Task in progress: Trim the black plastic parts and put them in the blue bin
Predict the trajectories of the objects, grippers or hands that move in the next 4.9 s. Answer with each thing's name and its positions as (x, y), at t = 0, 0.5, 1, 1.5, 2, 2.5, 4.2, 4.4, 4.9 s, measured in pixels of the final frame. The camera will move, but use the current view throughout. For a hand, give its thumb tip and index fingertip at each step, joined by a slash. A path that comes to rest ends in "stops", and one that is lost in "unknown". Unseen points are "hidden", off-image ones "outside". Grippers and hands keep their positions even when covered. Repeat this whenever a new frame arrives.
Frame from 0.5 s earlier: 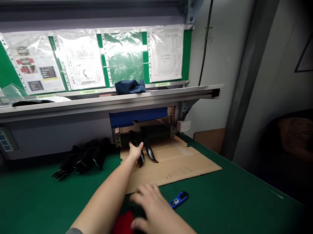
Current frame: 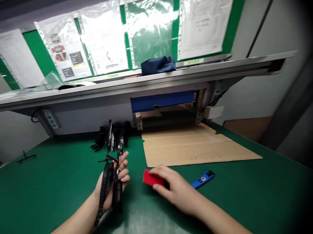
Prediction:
red sanding pad: (153, 179) (132, 175) (129, 179) (131, 180) (133, 184) (140, 175) (143, 177) stops
cluster of black plastic parts: (112, 172) (118, 190) (124, 193) (122, 192) (127, 191) (126, 195) (151, 206) (134, 187) (133, 183)
left hand: (119, 160)/(126, 153) (113, 181)/(110, 207) (116, 181)/(109, 205) (116, 180)/(109, 207) (117, 182)/(124, 187) (118, 184)/(131, 186) (106, 216)/(96, 220) (109, 174)/(108, 185) (109, 176)/(105, 185)
right hand: (153, 185)/(148, 175) (131, 176)/(127, 166) (132, 183)/(119, 179) (132, 185)/(121, 180) (134, 177)/(134, 174) (134, 174)/(130, 171) unknown

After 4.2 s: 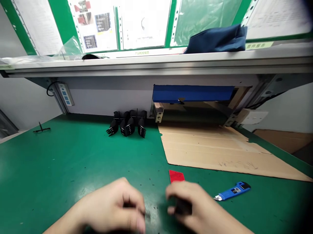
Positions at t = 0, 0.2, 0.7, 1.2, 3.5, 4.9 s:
blue utility knife: (233, 191) (233, 191) (233, 191) (233, 191) (233, 191) (198, 177)
cluster of black plastic parts: (180, 208) (155, 183) (152, 177) (149, 197) (143, 182) (155, 200)
left hand: (146, 219)/(132, 217) (141, 168)/(138, 178) (140, 169)/(134, 178) (140, 197)/(133, 203) (145, 182)/(154, 180) (157, 190)/(166, 202)

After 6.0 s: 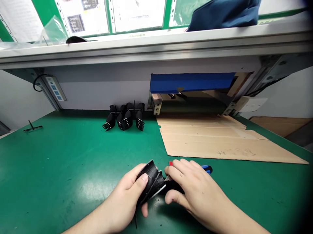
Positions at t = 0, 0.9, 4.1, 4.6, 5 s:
right hand: (166, 193)/(171, 181) (181, 182)/(185, 196) unknown

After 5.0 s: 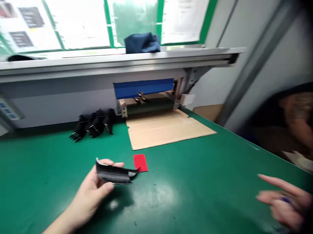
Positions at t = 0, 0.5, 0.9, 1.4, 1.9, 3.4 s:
blue utility knife: hidden hidden (138, 154) (129, 165) (142, 161) hidden
curved black plastic shell: (115, 174) (96, 163) (101, 166) (103, 169) (94, 160) (82, 172)
curved black plastic shell: hidden hidden hidden (118, 163) (118, 178) (105, 167)
left hand: (110, 178)/(108, 163) (91, 169)/(98, 157) (98, 172)/(101, 160) (100, 172)/(101, 160) (102, 161)/(103, 160) (96, 167)/(101, 158)

